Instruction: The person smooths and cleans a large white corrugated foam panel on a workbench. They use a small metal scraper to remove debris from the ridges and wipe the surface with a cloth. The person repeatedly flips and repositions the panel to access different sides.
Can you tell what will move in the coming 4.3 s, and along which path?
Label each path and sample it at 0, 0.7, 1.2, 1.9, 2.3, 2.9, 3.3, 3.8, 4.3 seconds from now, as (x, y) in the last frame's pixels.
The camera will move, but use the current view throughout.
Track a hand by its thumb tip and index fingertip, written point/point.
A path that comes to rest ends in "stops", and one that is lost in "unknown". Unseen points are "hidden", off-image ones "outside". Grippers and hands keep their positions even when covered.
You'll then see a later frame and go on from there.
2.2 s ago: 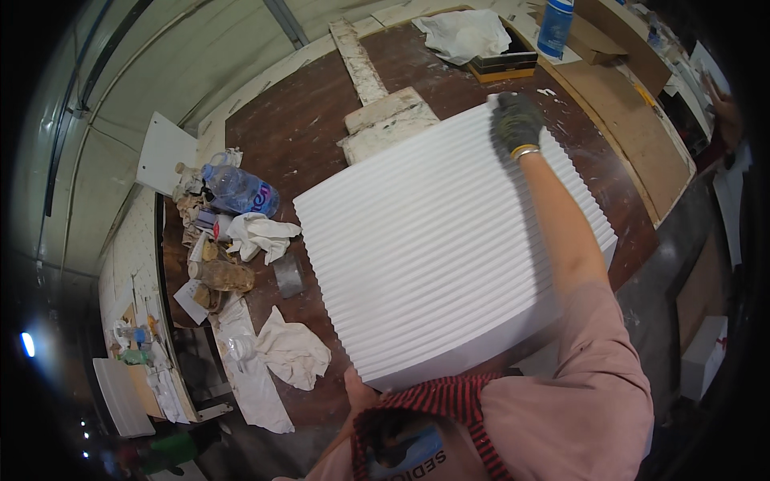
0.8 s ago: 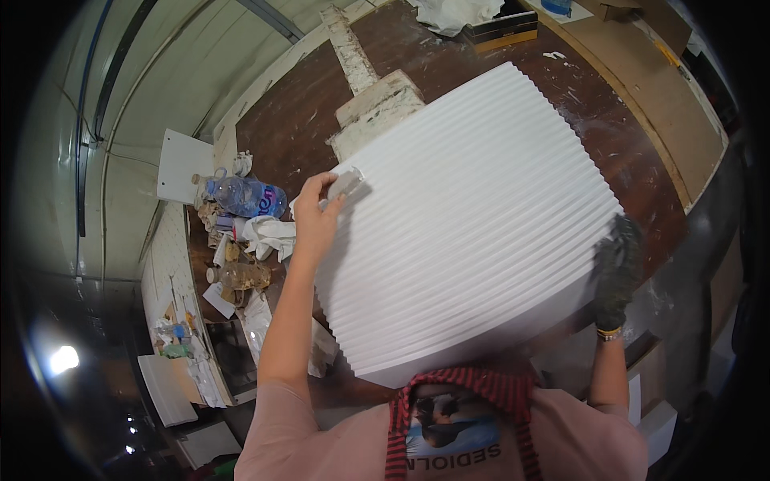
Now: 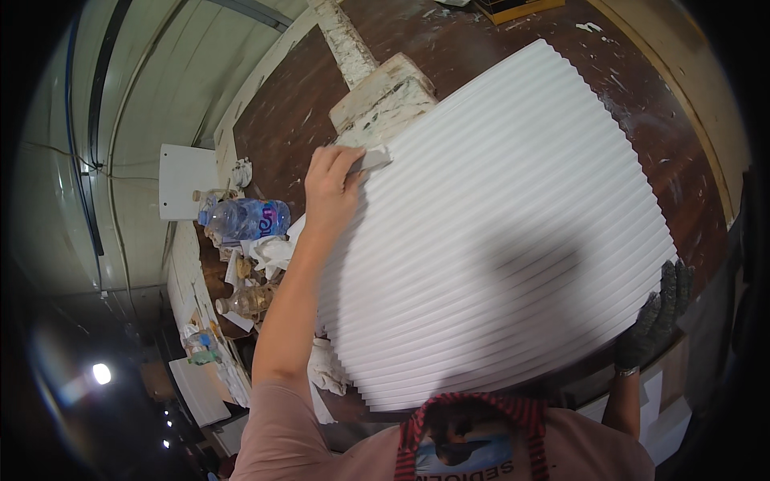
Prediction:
large white corrugated panel: (487, 234) (488, 234) (489, 234) (493, 236) (489, 237) (497, 237) (495, 238) (506, 241) (554, 228)
small metal scraper: (373, 158) (344, 162) (378, 163) (402, 162) (306, 233) (413, 141) (415, 128) (403, 230) (584, 97)
left hand: (357, 174)/(359, 153) (334, 176)/(333, 155) (359, 176)/(361, 152) (386, 173)/(392, 152) (300, 246)/(298, 224) (398, 156)/(400, 133) (395, 150)/(398, 127) (385, 236)/(394, 216) (561, 91)/(580, 78)
right hand: (653, 302)/(654, 287) (659, 291)/(669, 263) (658, 284)/(663, 260) (651, 302)/(649, 287) (654, 295)/(650, 279) (659, 290)/(657, 273) (657, 296)/(653, 280) (654, 298)/(666, 268) (654, 300)/(664, 267)

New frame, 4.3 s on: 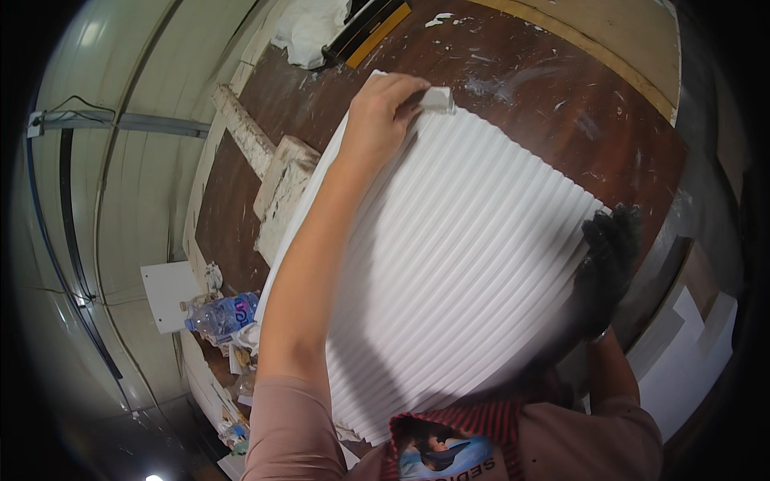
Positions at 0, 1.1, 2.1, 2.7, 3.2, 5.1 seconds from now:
large white corrugated panel: (427, 247) (419, 265) (448, 263) (420, 287) (429, 269) (444, 283)
small metal scraper: (434, 100) (292, 353) (377, 263) (343, 383) (484, 207) (572, 195)
left hand: (410, 108)/(420, 85) (285, 358)/(285, 343) (348, 267)/(365, 247) (331, 386)/(334, 376) (456, 209)/(473, 192) (539, 198)/(559, 183)
right hand: (593, 258)/(591, 219) (585, 257)/(587, 232) (587, 255)/(586, 225) (602, 240)/(593, 226) (608, 226)/(607, 222) (607, 220)/(595, 209)

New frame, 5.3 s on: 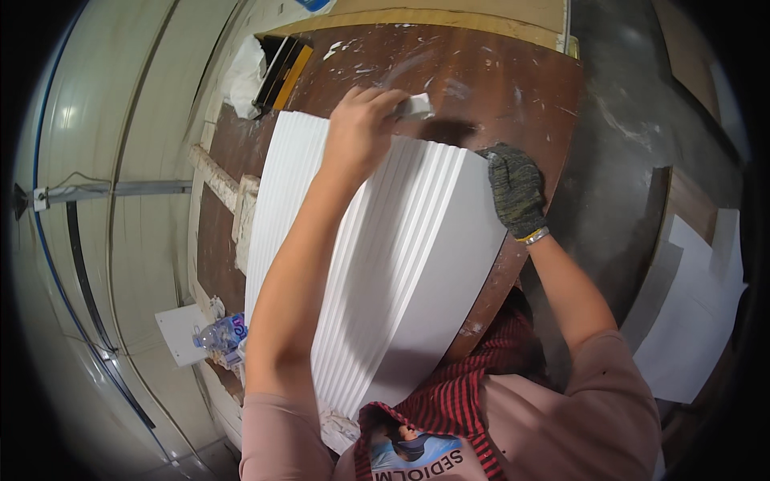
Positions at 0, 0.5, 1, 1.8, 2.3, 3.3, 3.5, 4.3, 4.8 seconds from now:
large white corrugated panel: (367, 259) (368, 262) (371, 263) (372, 257) (373, 257) (368, 237) (362, 230) (364, 230) (371, 244)
small metal scraper: (414, 106) (404, 133) (452, 156) (459, 147) (437, 145) (318, 116) (293, 116) (286, 111) (266, 246)
left hand: (400, 123)/(409, 101) (386, 145)/(388, 121) (418, 157)/(427, 132) (430, 153)/(432, 131) (411, 150)/(414, 129) (306, 132)/(304, 113) (295, 131)/(288, 117) (276, 127)/(272, 111) (259, 257)/(255, 241)
right hand: (494, 161)/(486, 157) (489, 161)/(482, 158) (487, 162)/(483, 160) (488, 162)/(486, 158) (489, 161)/(485, 159) (501, 165)/(489, 163) (503, 167)/(490, 163) (508, 171)/(497, 164) (522, 165)/(512, 152)

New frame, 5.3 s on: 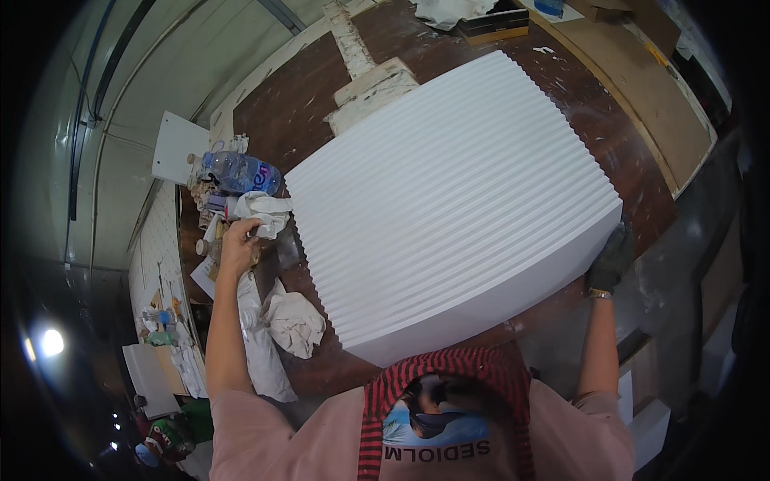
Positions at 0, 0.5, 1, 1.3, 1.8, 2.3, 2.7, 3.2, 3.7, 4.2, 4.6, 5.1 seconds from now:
small metal scraper: (263, 230) (335, 176) (415, 127) (303, 198) (302, 186) (301, 178) (314, 174) (314, 174) (438, 92) (327, 169) (275, 214) (408, 233)
left hand: (256, 241)/(259, 222) (327, 179)/(334, 163) (398, 133)/(410, 118) (293, 201)/(301, 188) (295, 196)/(293, 177) (300, 182)/(301, 166) (309, 183)/(309, 168) (307, 180)/(311, 164) (422, 97)/(430, 83) (315, 169)/(323, 156) (268, 219)/(276, 207) (392, 230)/(404, 217)

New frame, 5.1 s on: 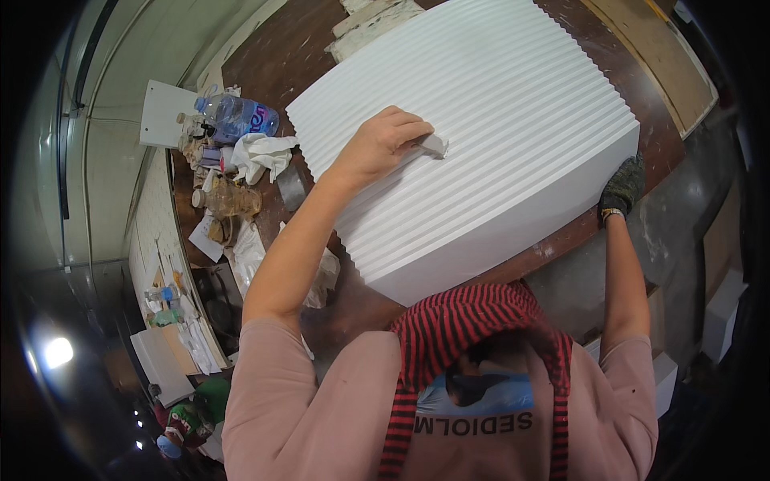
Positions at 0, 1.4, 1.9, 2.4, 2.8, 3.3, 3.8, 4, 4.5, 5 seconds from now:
large white corrugated panel: (463, 142) (458, 148) (462, 144) (459, 134) (462, 141) (488, 109) (487, 112) (471, 104) (450, 118) (447, 134)
small metal scraper: (432, 144) (322, 249) (479, 213) (621, 144) (428, 247) (273, 315) (277, 320) stops
crumpled off-white cloth: (322, 277) (322, 277) (322, 277) (322, 277) (322, 277) (322, 277) (284, 280) (279, 301) (495, 195) (503, 211)
left hand: (410, 149)/(423, 133) (313, 241)/(321, 230) (455, 202)/(471, 192) (603, 134)/(612, 131) (404, 236)/(424, 229) (281, 317)/(270, 309) (318, 258)/(301, 245) (309, 257)/(300, 247) (527, 189)/(503, 147) (510, 213)/(505, 171)
right hand: (625, 162)/(633, 153) (625, 152)/(632, 147) (621, 152)/(627, 149) (617, 153)/(623, 149) (617, 153)/(624, 148) (632, 147)/(639, 137) (635, 150)/(642, 140) (626, 146)/(631, 132) (607, 138)/(610, 121) (608, 151)/(601, 133)

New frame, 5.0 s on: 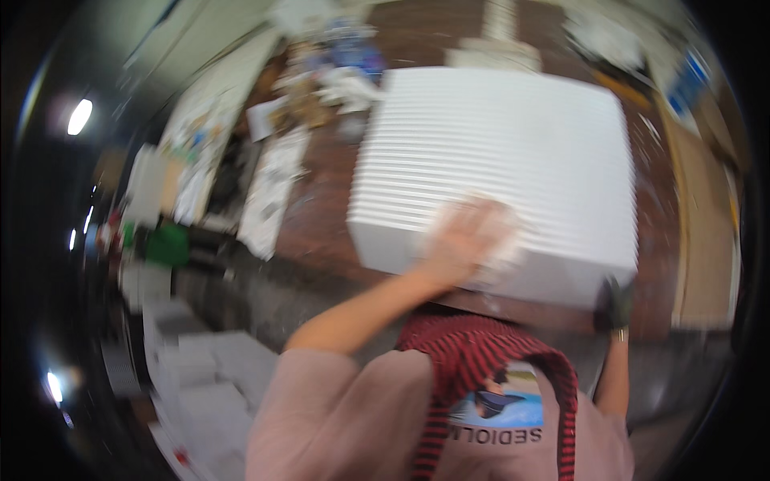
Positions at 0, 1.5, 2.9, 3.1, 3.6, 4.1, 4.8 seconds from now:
large white corrugated panel: (496, 180) (549, 184) (552, 193) (547, 190) (541, 186) (548, 187) (545, 195)
crumpled off-white cloth: (478, 240) (642, 263) (566, 201) (564, 178) (524, 178) (643, 175) (639, 190)
left hand: (488, 260)/(506, 226) (587, 273)/(602, 281) (519, 197)/(534, 191) (527, 172)/(536, 161) (492, 186)/(514, 176) (640, 183)/(649, 182) (611, 201)/(628, 200)
right hand: (608, 289)/(613, 271) (582, 277)/(605, 251) stops

